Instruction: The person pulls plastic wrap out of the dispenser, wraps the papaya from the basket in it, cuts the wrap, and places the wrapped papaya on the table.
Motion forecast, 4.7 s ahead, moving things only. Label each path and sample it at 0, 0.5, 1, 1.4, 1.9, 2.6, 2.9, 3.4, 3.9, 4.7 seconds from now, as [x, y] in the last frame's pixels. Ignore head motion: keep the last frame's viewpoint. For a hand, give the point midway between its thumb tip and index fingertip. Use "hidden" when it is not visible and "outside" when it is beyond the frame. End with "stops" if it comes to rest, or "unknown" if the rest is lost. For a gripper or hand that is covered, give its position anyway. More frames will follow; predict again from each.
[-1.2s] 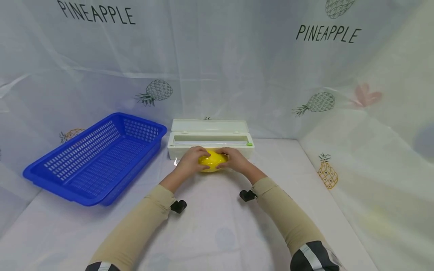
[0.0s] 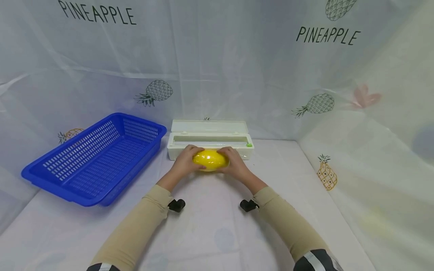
left hand: [205, 159] [204, 154] [204, 156] [203, 158] [204, 161] [211, 155] [230, 147] [248, 147] [253, 147] [246, 149]
right hand: [217, 162] [219, 159] [218, 161] [217, 163] [217, 162] [247, 145] stops

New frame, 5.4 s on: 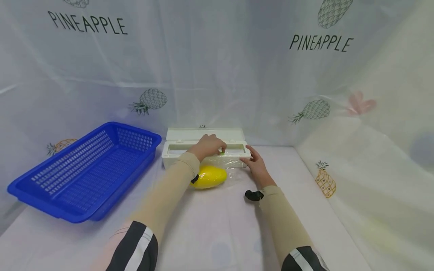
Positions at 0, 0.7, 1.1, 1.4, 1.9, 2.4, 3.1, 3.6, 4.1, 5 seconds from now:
clear plastic wrap sheet: [214, 169] [214, 169] [214, 169] [214, 169] [214, 169] [214, 169] [207, 168] [208, 168] [207, 168] [203, 171]
green sliding cutter tab: [222, 153] [199, 152] [186, 152] [182, 153] [169, 154] hidden hidden hidden hidden hidden
left hand: [223, 156] [199, 157] [186, 157] [182, 157] [168, 157] [179, 153] [195, 158] [194, 158] stops
right hand: [246, 152] [245, 152] [246, 152] [245, 153] [246, 153] [246, 152] [247, 152] [227, 151] [219, 157] [212, 171]

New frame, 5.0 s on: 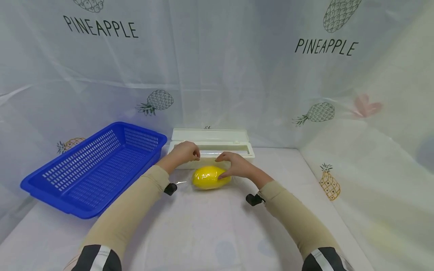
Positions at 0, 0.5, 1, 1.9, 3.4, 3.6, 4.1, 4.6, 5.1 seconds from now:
yellow papaya: [211, 178] [210, 176] [211, 176] [210, 175] [208, 179] [209, 181] [210, 185] [213, 185] [216, 186]
clear plastic wrap sheet: [209, 171] [209, 172] [211, 174] [210, 174] [208, 179] [208, 182] [207, 191] [213, 193] [217, 195]
left hand: [199, 162] [197, 166] [199, 171] [203, 178] [204, 182] [206, 185] [207, 182] [213, 181] [219, 181]
right hand: [216, 172] [217, 172] [218, 172] [216, 173] [210, 180] [212, 180] [214, 180] [216, 181] [230, 187]

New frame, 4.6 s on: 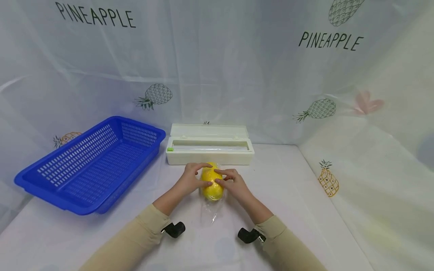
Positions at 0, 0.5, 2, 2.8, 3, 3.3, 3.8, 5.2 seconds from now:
right hand: [216, 178] [229, 184] [227, 213] [228, 213] [231, 217] [234, 215] [220, 213] [222, 186]

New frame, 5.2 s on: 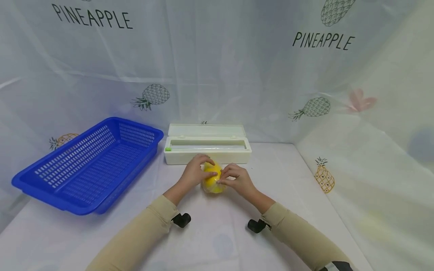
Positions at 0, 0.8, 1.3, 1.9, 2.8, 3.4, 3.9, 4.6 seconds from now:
left hand: [216, 172] [217, 189] [215, 184] [214, 181] [214, 178] [214, 177] [212, 173] [209, 166]
right hand: [220, 184] [221, 184] [225, 184] [224, 180] [224, 180] [225, 182] [225, 177] [219, 175]

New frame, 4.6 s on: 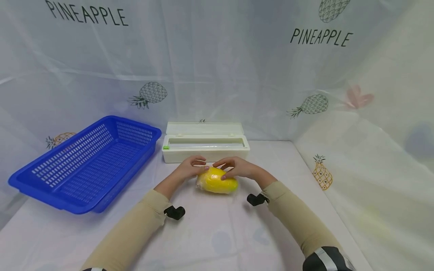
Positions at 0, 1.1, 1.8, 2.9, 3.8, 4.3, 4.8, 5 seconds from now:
yellow papaya: [218, 181] [202, 183] [200, 179] [201, 176] stops
clear plastic wrap sheet: [215, 181] [201, 187] stops
left hand: [208, 164] [192, 165] [197, 167] [198, 165] [196, 164] [196, 162] [201, 166] [203, 173]
right hand: [218, 174] [206, 173] [206, 173] [199, 207] [210, 215] [208, 212] [206, 210] [206, 209]

